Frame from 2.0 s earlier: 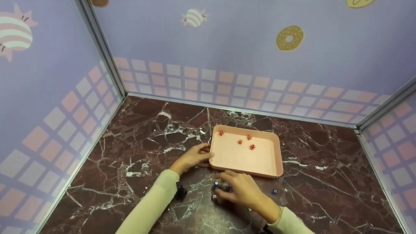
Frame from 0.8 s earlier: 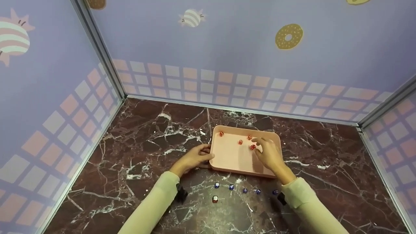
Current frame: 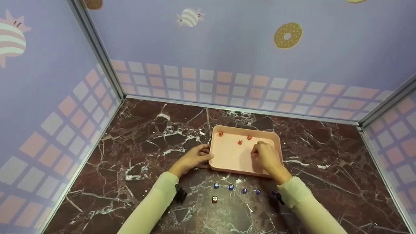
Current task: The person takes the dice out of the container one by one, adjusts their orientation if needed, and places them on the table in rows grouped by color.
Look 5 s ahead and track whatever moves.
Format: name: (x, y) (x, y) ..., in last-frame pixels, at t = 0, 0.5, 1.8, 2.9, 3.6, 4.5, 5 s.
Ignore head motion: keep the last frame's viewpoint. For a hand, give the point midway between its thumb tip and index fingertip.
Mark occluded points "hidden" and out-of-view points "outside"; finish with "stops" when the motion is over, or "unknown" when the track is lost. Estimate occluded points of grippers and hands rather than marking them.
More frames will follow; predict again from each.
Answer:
red die: (254, 151) hidden (230, 202) (231, 206) stops
right hand: (253, 152) (250, 158) (227, 201) (234, 162) (221, 139) (218, 134) (224, 140)

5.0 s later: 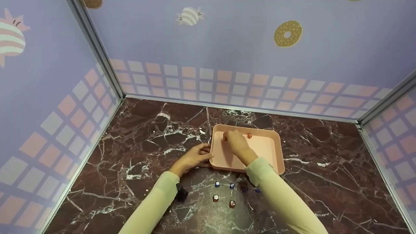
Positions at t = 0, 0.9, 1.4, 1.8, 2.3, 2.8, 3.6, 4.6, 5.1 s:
red die: (224, 138) (232, 151) (245, 165) (252, 193) (248, 203) stops
right hand: (224, 139) (229, 150) (242, 164) (250, 192) (245, 201) (244, 202) (243, 149) (240, 139) (241, 144)

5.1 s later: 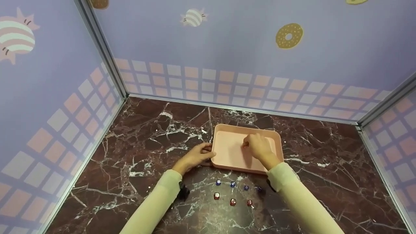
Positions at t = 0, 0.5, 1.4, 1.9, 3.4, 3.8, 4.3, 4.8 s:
red die: (245, 144) (249, 154) (268, 197) (264, 201) stops
right hand: (242, 144) (248, 154) (265, 193) (260, 198) (248, 144) (248, 138) (248, 136) (249, 140)

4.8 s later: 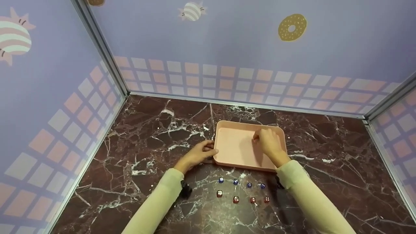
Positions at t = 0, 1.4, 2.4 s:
red die: (255, 138) (286, 175) (284, 200)
right hand: (252, 137) (280, 174) (279, 199)

